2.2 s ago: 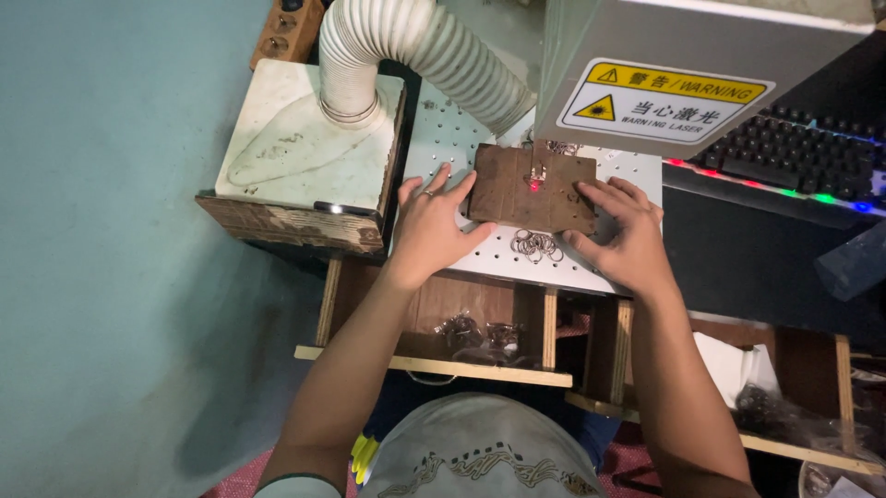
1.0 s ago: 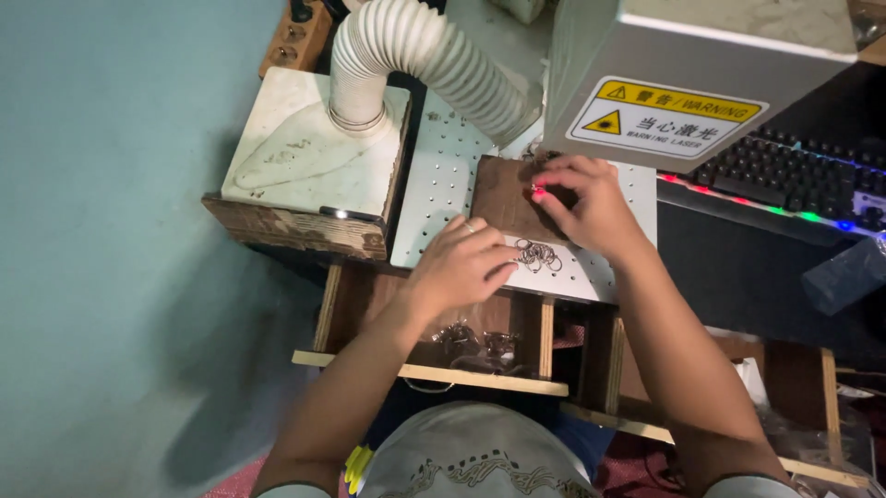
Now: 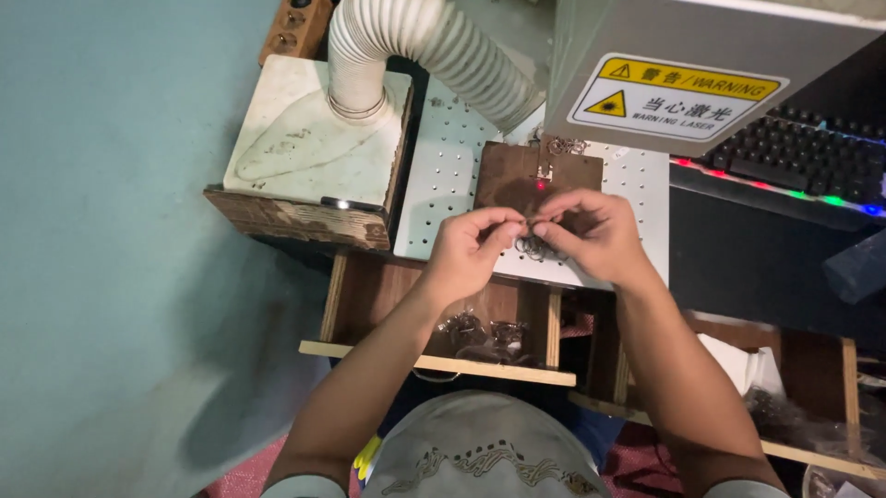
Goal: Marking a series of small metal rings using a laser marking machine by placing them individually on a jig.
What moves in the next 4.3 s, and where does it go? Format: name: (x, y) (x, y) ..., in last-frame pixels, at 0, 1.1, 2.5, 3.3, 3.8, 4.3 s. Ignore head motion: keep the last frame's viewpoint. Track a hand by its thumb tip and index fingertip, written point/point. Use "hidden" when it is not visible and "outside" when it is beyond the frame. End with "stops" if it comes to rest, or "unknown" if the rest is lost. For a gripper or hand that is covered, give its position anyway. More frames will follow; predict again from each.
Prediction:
small metal ring: (529, 225) (543, 184) stops
left hand: (520, 225)/(525, 219) (532, 210)/(534, 187) (522, 196)/(518, 166) (501, 224)/(479, 170) (500, 223)/(480, 172) (502, 229)/(475, 165)
right hand: (532, 233)/(538, 216) (555, 183)/(562, 169) (574, 198)/(584, 176) (574, 239)/(586, 193) (573, 240)/(587, 192) (580, 239)/(598, 183)

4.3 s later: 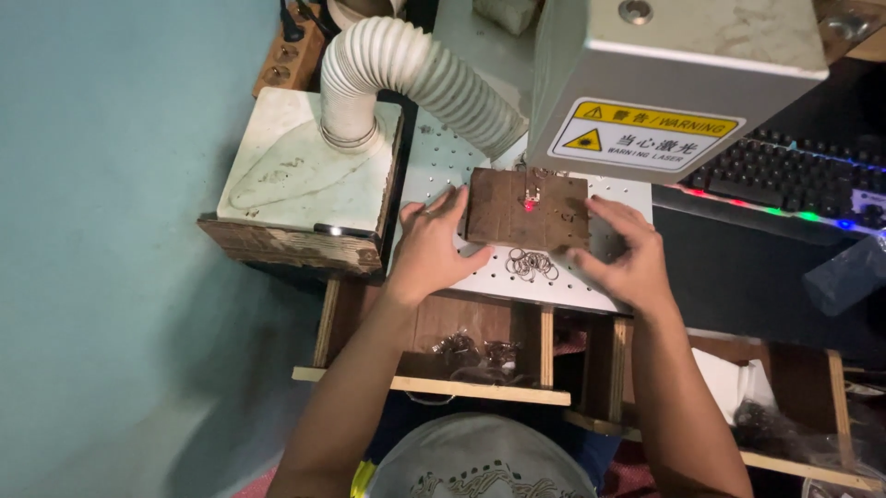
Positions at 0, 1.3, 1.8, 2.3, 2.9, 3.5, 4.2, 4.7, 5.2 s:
small metal ring: (530, 203) (566, 177) hidden hidden hidden hidden hidden hidden hidden
small metal ring: hidden hidden (526, 226) (532, 206) stops
left hand: (493, 249)/(464, 188) (515, 262)/(512, 262) (516, 228)/(522, 223) (517, 207)/(520, 196) (521, 203)/(525, 196) (495, 236)/(478, 184) (492, 243)/(468, 191) stops
right hand: (569, 257)/(584, 203) (572, 187)/(575, 178) (524, 235)/(532, 225) (550, 210)/(544, 202) (546, 204)/(542, 194) (572, 248)/(594, 185) (558, 257)/(573, 204) stops

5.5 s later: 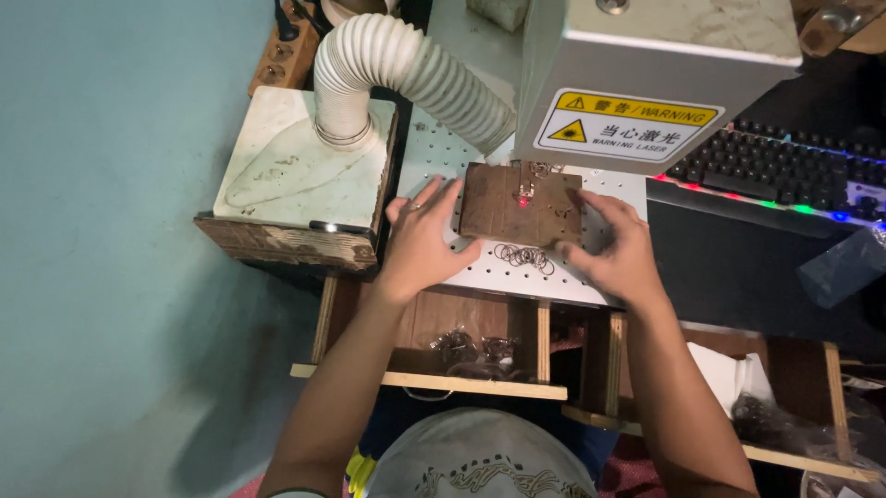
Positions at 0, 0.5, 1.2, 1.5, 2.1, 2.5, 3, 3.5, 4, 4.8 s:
small metal ring: (523, 199) (546, 179) hidden hidden hidden hidden hidden hidden hidden hidden
small metal ring: hidden hidden (503, 239) (510, 222) (527, 200) stops
left hand: (480, 243)/(460, 181) (508, 267)/(509, 256) (500, 241)/(504, 237) (496, 222)/(503, 216) (496, 203)/(494, 191) (503, 202)/(504, 196) (508, 202)/(512, 196) (514, 198)/(516, 196) (484, 247)/(459, 192) (482, 243)/(462, 194)
right hand: (559, 252)/(579, 197) (552, 190)/(548, 172) (538, 189)/(539, 174) (511, 236)/(518, 223) (536, 200)/(540, 197) (538, 206)/(536, 201) (541, 202)/(533, 196) (538, 199)/(532, 195) (556, 254)/(569, 207) (554, 254)/(568, 207)

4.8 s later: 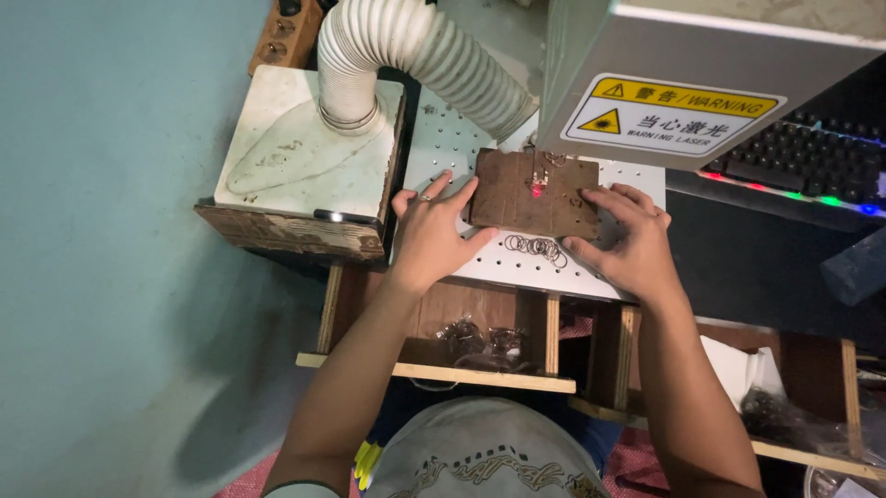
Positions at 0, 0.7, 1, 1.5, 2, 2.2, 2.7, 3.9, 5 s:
small metal ring: (537, 190) (537, 190) (537, 190) (555, 152) hidden hidden hidden hidden hidden
small metal ring: hidden hidden hidden hidden hidden (507, 237) (531, 220) (539, 189) (538, 189)
left hand: (492, 233)/(472, 181) (494, 238)/(467, 175) (506, 255)/(505, 247) (509, 248)/(502, 248) (507, 248)/(501, 251) (504, 241)/(504, 239) (519, 220)/(526, 215) (515, 208)/(507, 188) (529, 187)/(530, 184)
right hand: (567, 246)/(584, 197) (589, 228)/(604, 185) (594, 189)/(599, 162) (562, 165)/(562, 163) (588, 163)/(591, 153) (593, 168)/(595, 160) (532, 227)/(539, 220) (556, 192)/(550, 186) (550, 190)/(549, 184)

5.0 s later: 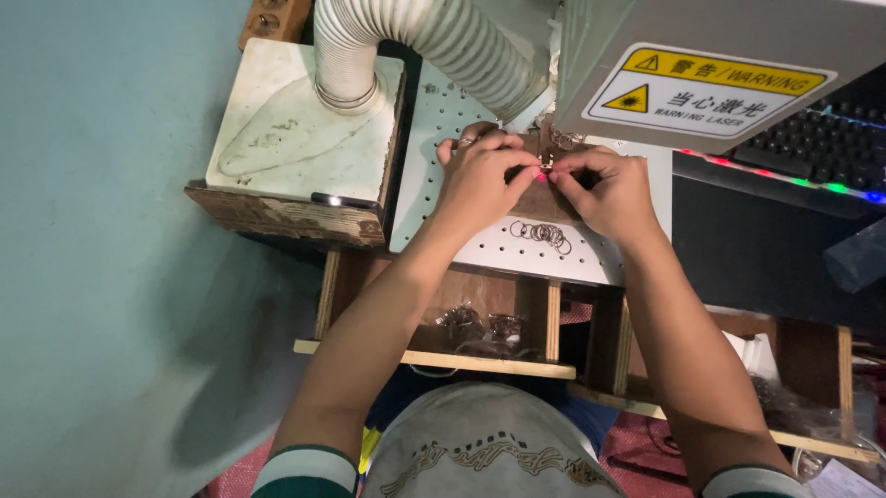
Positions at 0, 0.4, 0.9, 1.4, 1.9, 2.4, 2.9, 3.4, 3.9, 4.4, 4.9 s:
small metal ring: (543, 173) (542, 173) (542, 173) (542, 173) (542, 173) (542, 173) (542, 173) (560, 133) hidden hidden hidden
small metal ring: hidden hidden hidden hidden hidden hidden hidden hidden (525, 206) (543, 172) (543, 173)
left hand: (533, 171)/(534, 168) (530, 172)/(532, 158) (498, 219)/(476, 160) (499, 219)/(477, 161) (500, 219)/(477, 160) (497, 221)/(476, 160) (516, 244)/(518, 237) (514, 236)/(502, 239) (520, 202)/(520, 200) (526, 169)/(529, 166) (533, 170)/(538, 168)
right hand: (555, 174)/(554, 168) (564, 176)/(569, 162) (569, 233)/(589, 171) (570, 234)/(590, 171) (569, 235)/(590, 172) (569, 236)/(591, 172) (599, 164)/(595, 142) (577, 137)/(577, 133) (531, 213)/(528, 207) (560, 172)/(554, 168) (555, 173)/(553, 169)

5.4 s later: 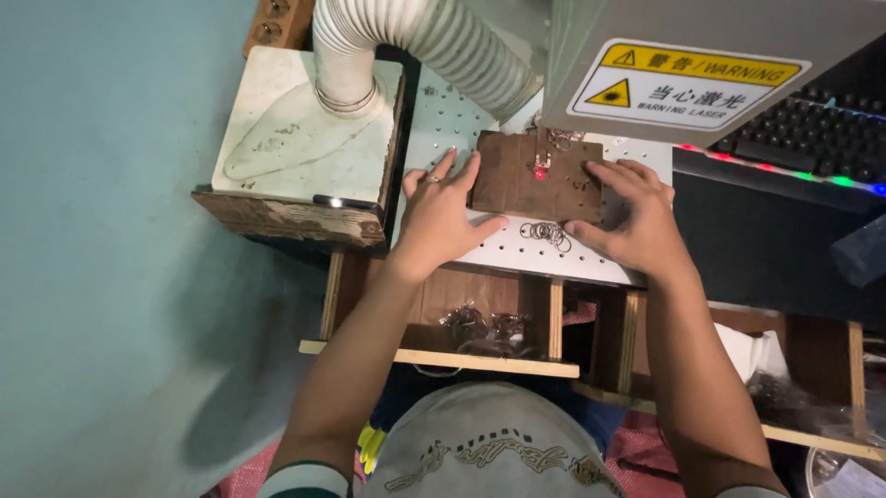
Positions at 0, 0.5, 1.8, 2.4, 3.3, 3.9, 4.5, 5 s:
small metal ring: hidden hidden hidden hidden (529, 199) (542, 174) stops
left hand: (503, 222)/(476, 157) (503, 218)/(476, 158) (503, 219)/(475, 157) (522, 241)/(520, 234) (518, 196)/(527, 202) (522, 173)/(520, 169) (530, 167)/(536, 163) (524, 193)/(503, 147)
right hand: (571, 230)/(590, 169) (573, 231)/(593, 165) (573, 232)/(593, 166) (581, 176)/(588, 151) (537, 206)/(534, 208) (556, 177)/(552, 173) (554, 170)/(552, 165) (577, 193)/(597, 150)

